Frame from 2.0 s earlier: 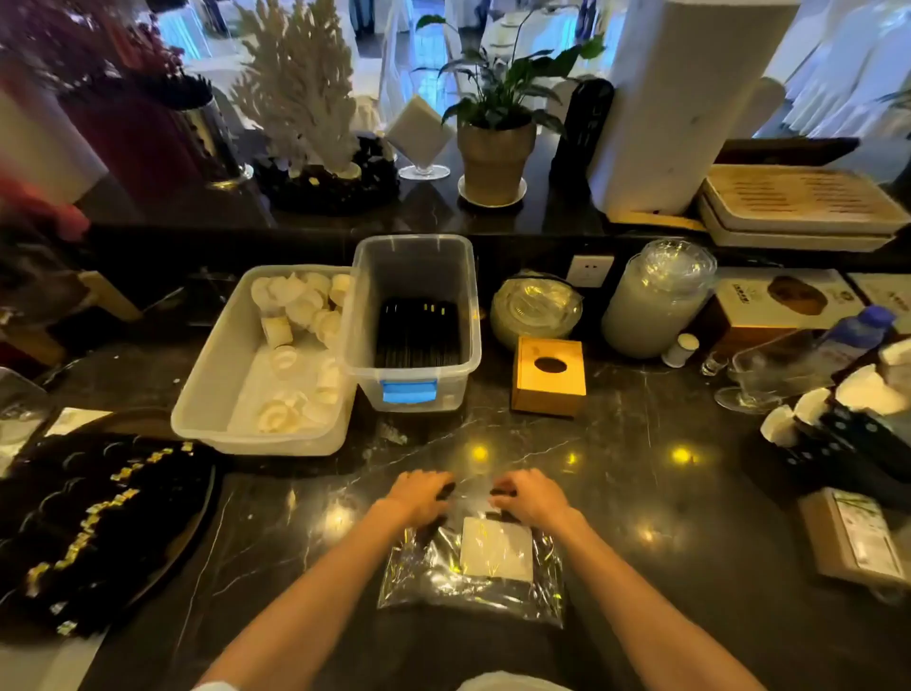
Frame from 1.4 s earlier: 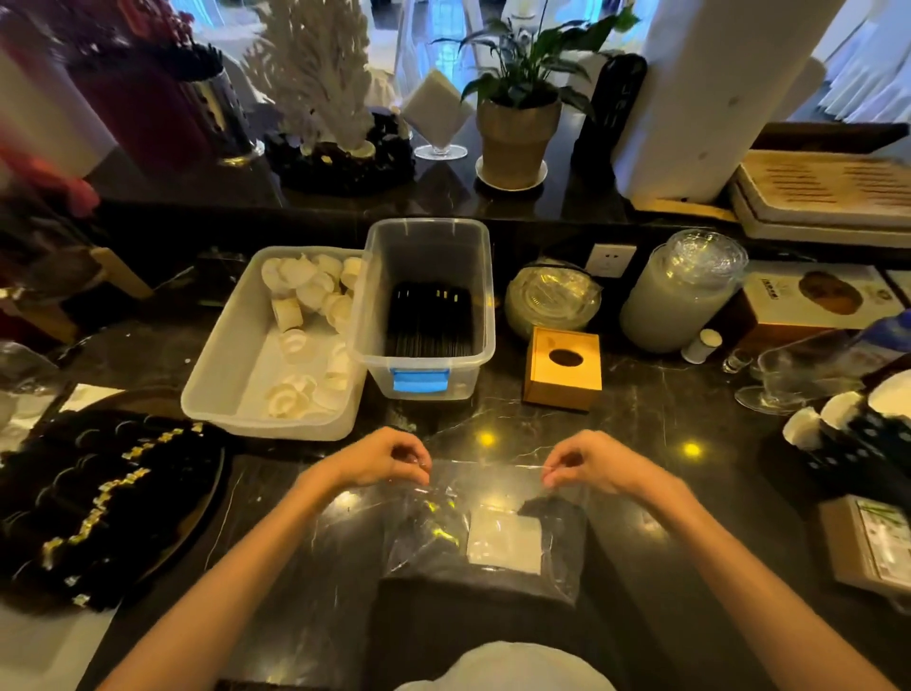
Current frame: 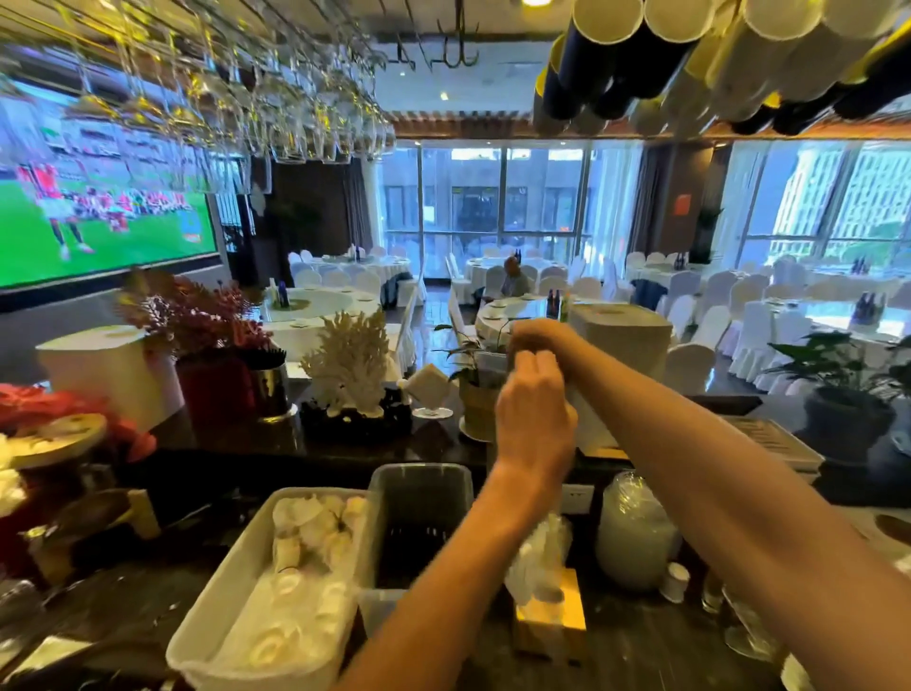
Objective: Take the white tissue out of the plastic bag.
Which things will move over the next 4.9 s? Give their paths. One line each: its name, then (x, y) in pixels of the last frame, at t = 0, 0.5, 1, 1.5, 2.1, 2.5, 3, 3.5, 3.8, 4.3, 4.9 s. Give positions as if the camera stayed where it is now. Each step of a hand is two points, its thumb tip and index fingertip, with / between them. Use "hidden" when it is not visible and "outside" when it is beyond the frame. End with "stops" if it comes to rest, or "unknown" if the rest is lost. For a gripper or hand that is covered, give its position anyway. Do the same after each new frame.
clear plastic bag: (530, 492) (518, 401) (514, 441) (524, 411) (480, 423) (473, 419) (416, 412) (455, 428) (480, 432) (494, 449) (510, 532)
stack of white tissues: (535, 573) (510, 471) (472, 525) (483, 477) (467, 490) (438, 503) (402, 497) (467, 508) (498, 524) (546, 551) (535, 624)
left hand: (543, 385)/(546, 367) (470, 297)/(480, 289) (432, 278)/(451, 284) (478, 331)/(492, 320) (462, 319)/(477, 298) (455, 316)/(470, 304) (335, 281)/(312, 239) (418, 332)/(400, 314) (461, 284)/(443, 272) (504, 257)/(498, 262) (477, 388)/(481, 388)
right hand: (514, 347)/(512, 348) (544, 305)/(504, 275) (660, 320)/(632, 331) (502, 300)/(499, 308) (470, 300)/(474, 292) (532, 263)/(554, 218) (480, 363)/(500, 321) (493, 359)/(527, 274) (520, 385)/(577, 295) (523, 410)/(590, 315) (558, 484)/(614, 400)

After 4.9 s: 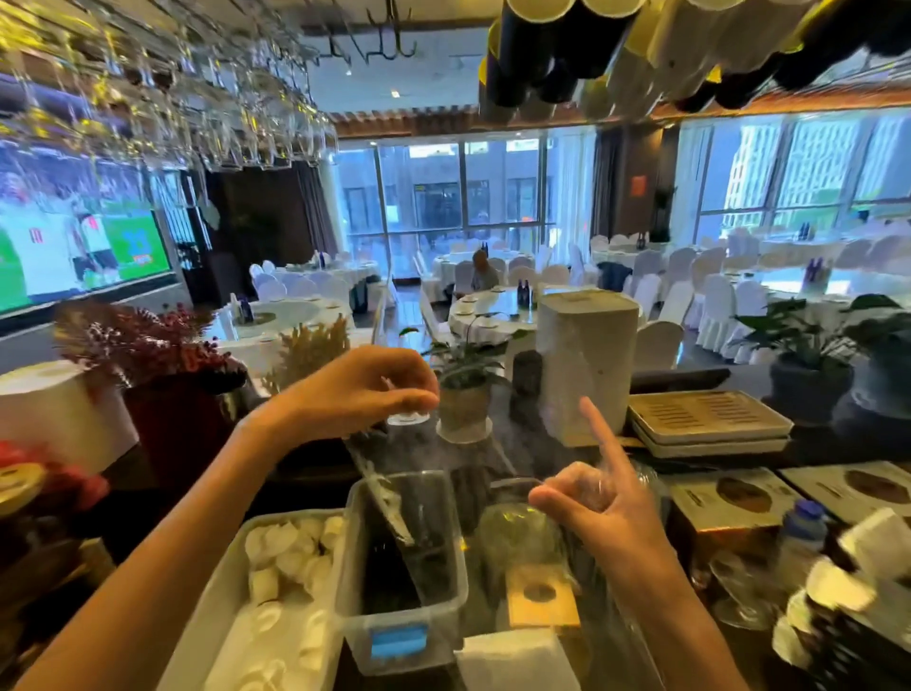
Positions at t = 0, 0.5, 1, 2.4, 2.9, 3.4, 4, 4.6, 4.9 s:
clear plastic bag: (484, 556) outside outside outside outside outside outside outside outside
stack of white tissues: (515, 664) outside outside outside hidden hidden outside outside outside
left hand: (435, 401)/(439, 400) (491, 653)/(505, 629) (516, 682)/(534, 653) outside outside outside (439, 656)/(456, 636) outside outside
right hand: (530, 497)/(583, 397) outside/(620, 606) outside outside unknown

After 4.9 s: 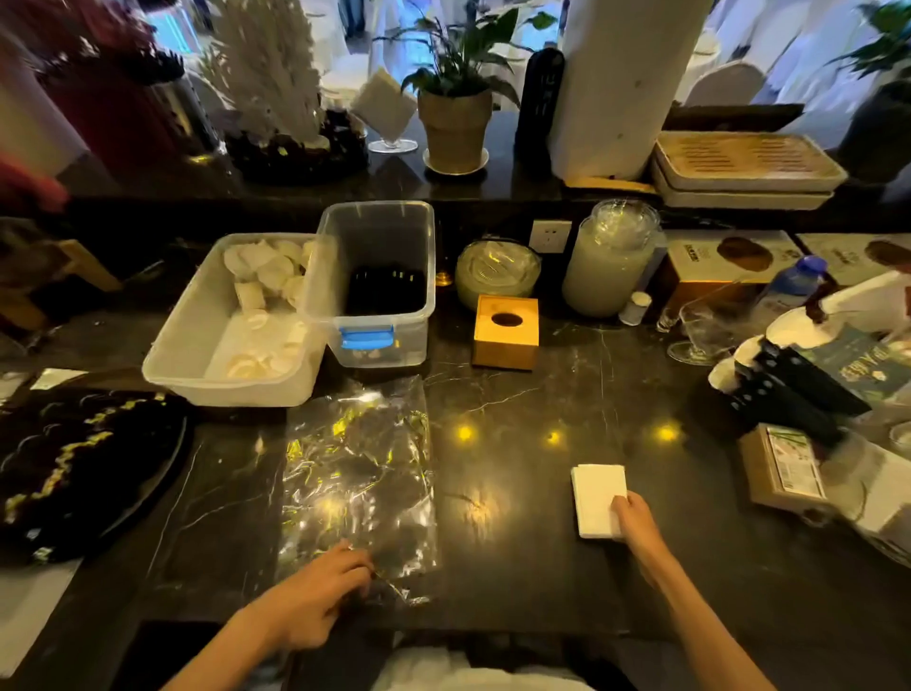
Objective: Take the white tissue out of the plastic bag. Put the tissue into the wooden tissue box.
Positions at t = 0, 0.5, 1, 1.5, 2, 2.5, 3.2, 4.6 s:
clear plastic bag: (359, 492) (346, 505) (336, 503) stops
wooden tissue box: (505, 331) (505, 331) (505, 331) (505, 331) (506, 329) (502, 376) (501, 496) (503, 496)
left hand: (335, 602)/(360, 595) (341, 569)/(359, 544) (377, 560)/(375, 508) (424, 411)/(422, 406) (486, 316)/(490, 319) (479, 367)/(481, 361) (481, 493)/(471, 474) (594, 489)/(599, 460)
right hand: (617, 504)/(612, 502) (613, 513)/(621, 497) (613, 508)/(627, 481) (590, 407)/(601, 395) (524, 311)/(532, 308) (523, 360)/(531, 352) (519, 480)/(541, 454) (664, 469)/(647, 480)

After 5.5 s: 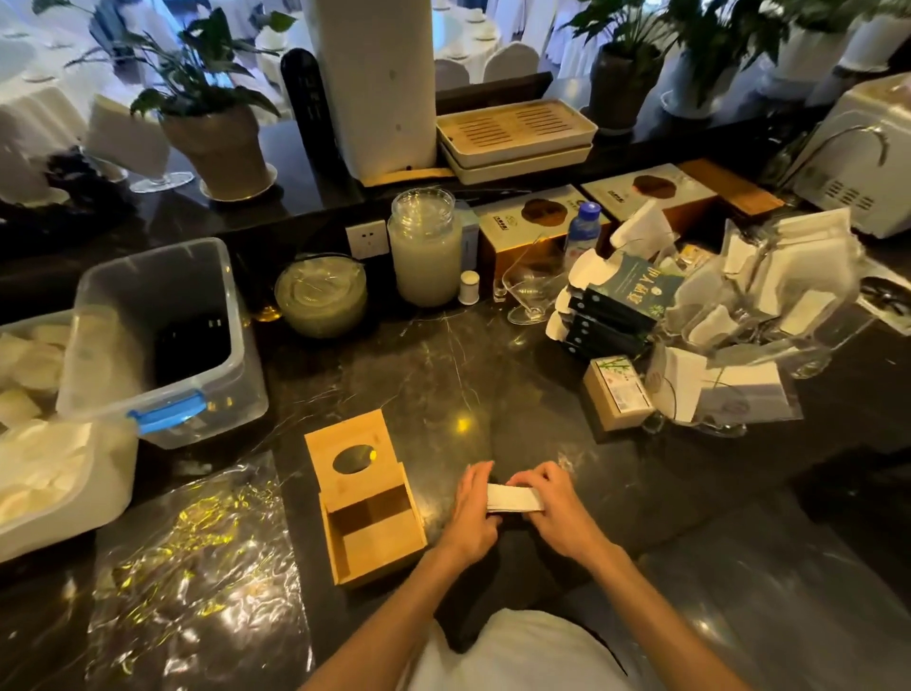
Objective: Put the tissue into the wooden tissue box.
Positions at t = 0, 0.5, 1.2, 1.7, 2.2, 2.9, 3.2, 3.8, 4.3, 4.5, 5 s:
stack of white tissues: (514, 499) (519, 504) (505, 507) (499, 464) (381, 535) (369, 545) (368, 544) (365, 548) (373, 540) (373, 540) (360, 479)
left hand: (496, 522)/(489, 464) (498, 524)/(496, 466) (489, 479)/(486, 468) (328, 521)/(328, 499) (324, 536)/(327, 510) (325, 533)/(325, 508) (325, 532)/(326, 507) (325, 532)/(326, 507) (326, 526)/(325, 503) (316, 466)/(306, 451) (335, 526)/(308, 487)
right hand: (527, 515)/(508, 482) (532, 519)/(536, 452) (495, 501)/(484, 488) (499, 460)/(493, 450) (370, 543)/(351, 519) (365, 554)/(363, 519) (360, 550)/(358, 521) (355, 519)/(339, 522) (392, 496)/(393, 462) (390, 443)/(385, 428) (387, 490)/(396, 442)

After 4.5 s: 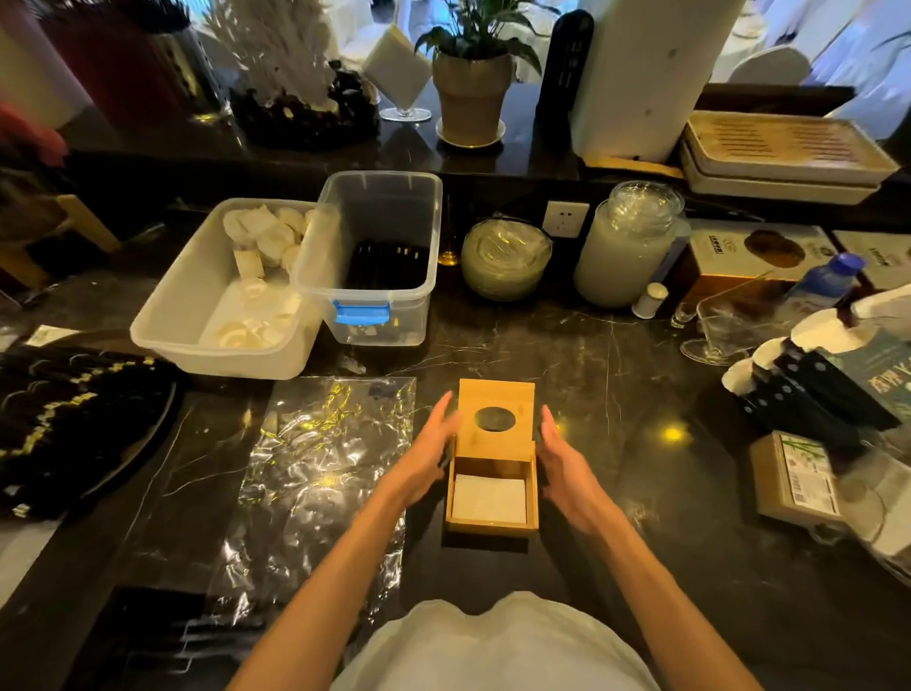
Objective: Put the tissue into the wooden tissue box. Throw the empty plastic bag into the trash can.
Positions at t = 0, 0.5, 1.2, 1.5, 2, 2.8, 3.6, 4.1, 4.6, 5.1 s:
clear plastic bag: (320, 496) (320, 496) (320, 496) (320, 496) (320, 496) (325, 508) (559, 201) (594, 10) outside outside
stack of white tissues: (490, 500) (496, 440) (504, 366) (504, 308) hidden hidden hidden hidden hidden hidden
wooden tissue box: (492, 490) (493, 482) (504, 366) (504, 313) stops
left hand: (468, 411)/(458, 393) (464, 471)/(447, 426) (487, 375)/(478, 345) (496, 309)/(485, 299) (487, 318)/(466, 296) (250, 490)/(247, 483) (451, 127)/(464, 97) outside outside outside
right hand: (540, 421)/(534, 405) (522, 462)/(540, 423) (524, 368)/(541, 341) (523, 311)/(534, 292) (527, 312)/(549, 303) (389, 480)/(384, 477) (706, 134)/(716, 83) outside outside outside

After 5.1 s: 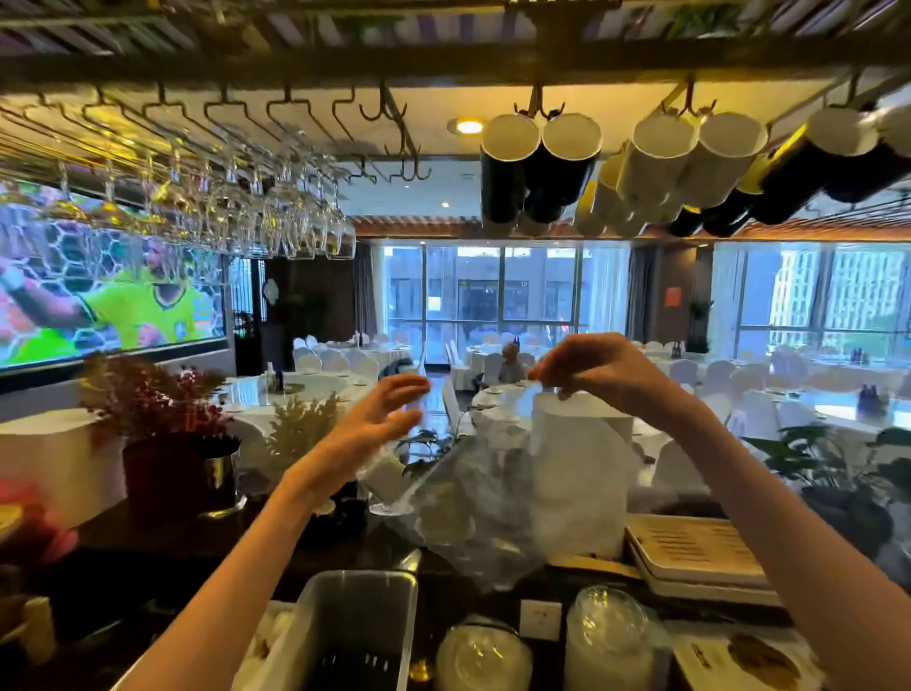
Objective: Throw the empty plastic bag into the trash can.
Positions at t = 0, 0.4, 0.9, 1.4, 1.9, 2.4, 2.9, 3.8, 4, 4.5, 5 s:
clear plastic bag: (498, 484) (498, 498) (378, 547) (366, 522) (464, 619) outside outside hidden hidden hidden hidden
left hand: (423, 413)/(428, 384) (450, 405)/(460, 405) (290, 425)/(308, 413) (282, 475)/(287, 461) (360, 518)/(361, 509) (570, 651)/(577, 656) outside unknown
right hand: (552, 381)/(540, 372) (556, 303)/(541, 289) (407, 478)/(405, 456) (388, 489)/(382, 466) (530, 599)/(468, 552) outside/(841, 684) outside unknown

